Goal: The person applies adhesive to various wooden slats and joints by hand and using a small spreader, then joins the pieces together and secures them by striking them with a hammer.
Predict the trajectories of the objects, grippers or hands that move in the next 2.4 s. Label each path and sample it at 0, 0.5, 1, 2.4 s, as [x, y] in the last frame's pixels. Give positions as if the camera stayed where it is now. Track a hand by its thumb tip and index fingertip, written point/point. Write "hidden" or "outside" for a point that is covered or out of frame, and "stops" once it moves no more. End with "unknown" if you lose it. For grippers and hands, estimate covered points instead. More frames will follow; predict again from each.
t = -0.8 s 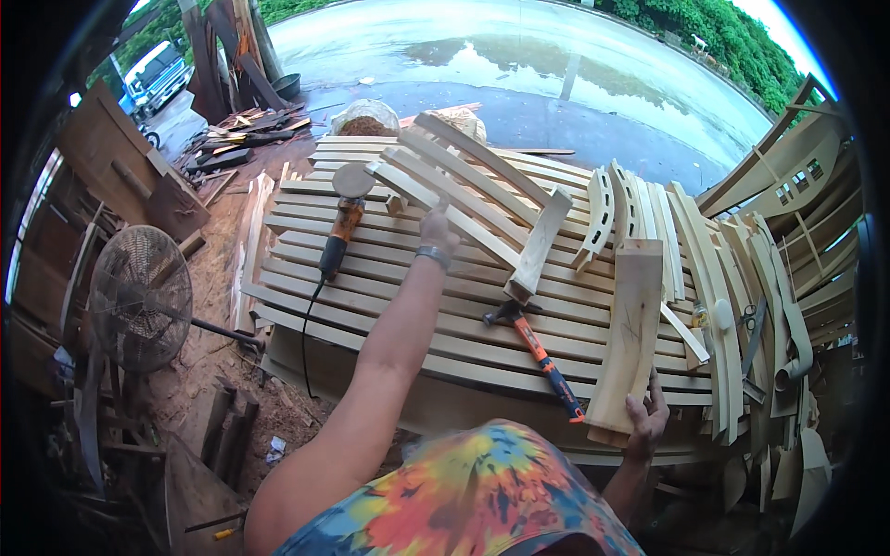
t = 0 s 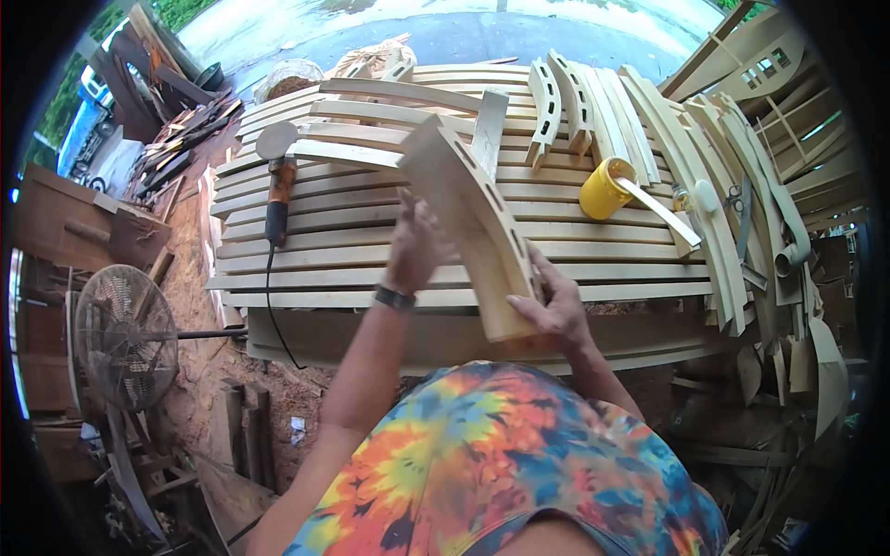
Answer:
curved wooden rail with mortise slots: [473, 229] [424, 261] [428, 248] [428, 244]
thin wooden glue spreader: [658, 211] [633, 192] [621, 181] [493, 227]
left hand: [405, 186]/[439, 182] [378, 232]/[410, 217] [385, 217]/[409, 201] [388, 216]/[432, 210]
right hand: [512, 299]/[529, 242] [653, 213]/[648, 196] [639, 194]/[638, 190] [545, 267]/[520, 239]

